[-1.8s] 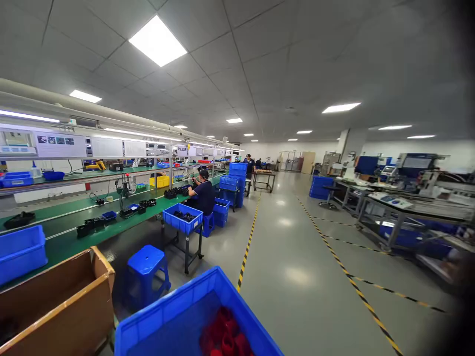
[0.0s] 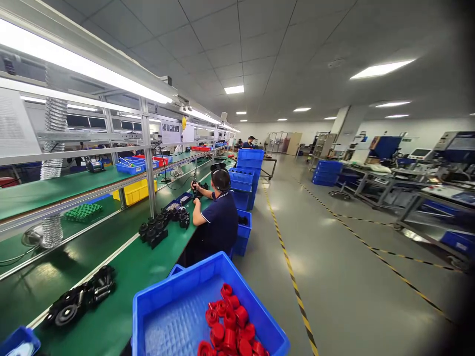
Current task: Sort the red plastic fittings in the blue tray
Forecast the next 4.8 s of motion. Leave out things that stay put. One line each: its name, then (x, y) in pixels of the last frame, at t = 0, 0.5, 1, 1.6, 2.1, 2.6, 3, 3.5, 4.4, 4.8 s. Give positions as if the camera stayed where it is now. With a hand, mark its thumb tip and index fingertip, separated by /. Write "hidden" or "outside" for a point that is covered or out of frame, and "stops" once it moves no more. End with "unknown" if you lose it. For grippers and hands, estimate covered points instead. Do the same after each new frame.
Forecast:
blue plastic tray: hidden hidden (192, 303) (173, 288) (192, 276) stops

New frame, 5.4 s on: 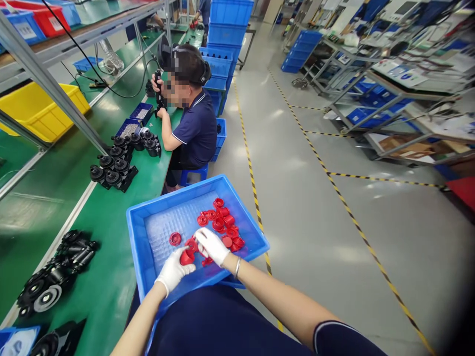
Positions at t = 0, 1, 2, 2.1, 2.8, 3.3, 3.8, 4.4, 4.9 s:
red plastic fitting: (187, 257) (160, 261) stops
red plastic fitting: hidden (193, 246) (180, 261) (180, 262) (170, 275) stops
red plastic fitting: hidden hidden hidden hidden (197, 235) (181, 223) (170, 228) (159, 233) (159, 233)
bunch of red plastic caps: hidden hidden hidden hidden (213, 238) (222, 234) stops
left hand: (192, 267)/(187, 248) (196, 262)/(191, 241) (179, 262)/(181, 255) (178, 260)/(179, 256) (204, 235)/(193, 220) (175, 216)/(177, 214) (170, 227)/(162, 216) (201, 254)/(205, 240) (209, 250)/(204, 230)
right hand: (197, 232)/(196, 238) (210, 246)/(213, 239) (213, 224)/(219, 223) (212, 225)/(218, 224) (207, 226)/(200, 231) (220, 243)/(224, 238) (220, 242)/(224, 237) (212, 251)/(213, 244) (209, 238)/(207, 234)

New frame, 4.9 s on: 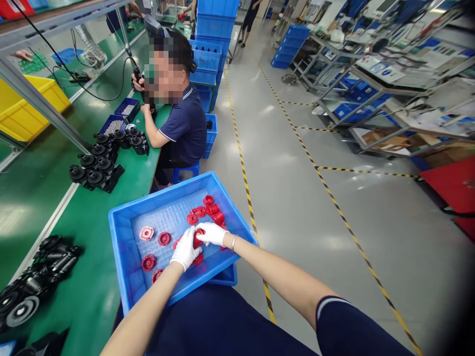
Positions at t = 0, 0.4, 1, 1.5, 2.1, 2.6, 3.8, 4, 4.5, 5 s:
red plastic fitting: (198, 237) (186, 234) (166, 224) (160, 225) stops
bunch of red plastic caps: (211, 228) (210, 228) (223, 223) (194, 236) (149, 263) (146, 284) (149, 303) (153, 298) (151, 292) (152, 284)
left hand: (198, 248)/(193, 228) (191, 242)/(187, 229) (169, 229)/(165, 218) (206, 246)/(193, 222) (156, 257)/(151, 251) (137, 280)/(140, 268) (150, 298)/(146, 279) (153, 292)/(151, 276) (147, 284)/(151, 273) (146, 277)/(152, 268)
right hand: (198, 236)/(196, 232) (205, 225)/(201, 224) (224, 217)/(216, 213) (198, 221)/(186, 221) (190, 223)/(189, 216) (207, 223)/(201, 212) (206, 216)/(211, 210) (205, 221)/(210, 214) (207, 214)/(211, 208) (199, 225)/(205, 219)

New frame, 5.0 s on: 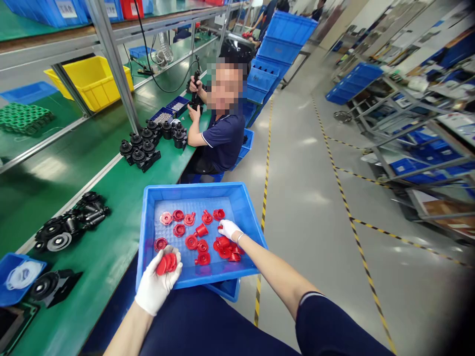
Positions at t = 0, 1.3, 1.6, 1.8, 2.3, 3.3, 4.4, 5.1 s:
bunch of red plastic caps: (166, 263) (177, 265) (178, 263) (178, 262) (182, 262) (195, 236) (186, 257) (191, 249)
left hand: (163, 255)/(169, 249) (180, 253)/(179, 241) unknown
right hand: (216, 228)/(222, 226) (226, 252)/(216, 238) (224, 254)/(219, 237) (219, 250)/(219, 234) (213, 235)/(215, 222) (203, 233)/(200, 229) (227, 220)/(223, 217) (212, 226)/(208, 223)

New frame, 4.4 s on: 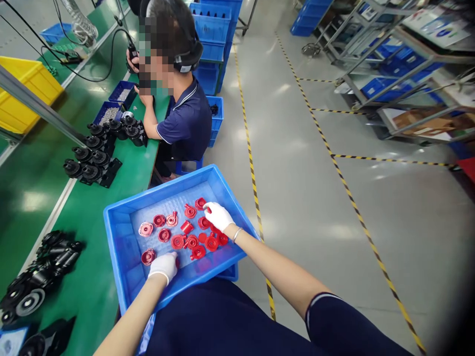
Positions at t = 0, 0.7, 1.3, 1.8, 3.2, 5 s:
bunch of red plastic caps: (177, 262) (174, 258) (171, 259) (165, 262) (152, 270) (183, 274)
left hand: (174, 263)/(176, 258) (181, 252)/(181, 253) (166, 251)/(176, 244) (158, 250)/(165, 247) (146, 255)/(155, 255) (177, 254)/(189, 254)
right hand: (206, 212)/(203, 208) (187, 228)/(185, 224) (163, 278)/(164, 253) (191, 235)/(191, 232) (181, 234)/(179, 229) (186, 257)/(177, 253)

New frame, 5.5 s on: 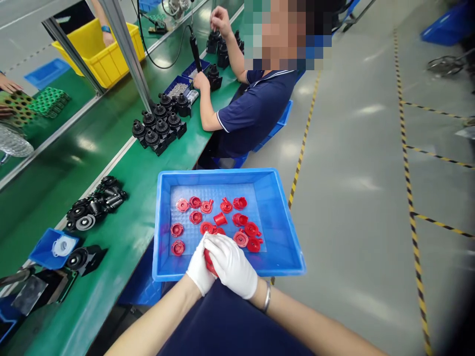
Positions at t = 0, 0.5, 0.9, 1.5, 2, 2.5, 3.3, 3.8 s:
red plastic fitting: (183, 205) (183, 205) (185, 209) (189, 219) (212, 192) (174, 212) (179, 218) (179, 218)
bunch of red plastic caps: (210, 261) (187, 240) (176, 245) (180, 246) (165, 267) (146, 266) (159, 259) (164, 264)
red plastic fitting: (220, 219) (220, 219) (220, 219) (220, 219) (220, 219) (220, 219) (219, 222) (251, 194)
left hand: (204, 238)/(212, 239) (186, 227)/(191, 223) (175, 235)/(176, 230) (180, 229)/(181, 224) (167, 254)/(170, 249) (146, 256)/(147, 246) (161, 249)/(162, 242) (169, 253)/(170, 246)
right hand: (212, 256)/(204, 242) (189, 236)/(180, 224) (179, 208)/(174, 206) (189, 217)/(187, 205) (209, 194)/(211, 184) (172, 218)/(171, 205) (220, 230)/(220, 220) (245, 194)/(253, 191)

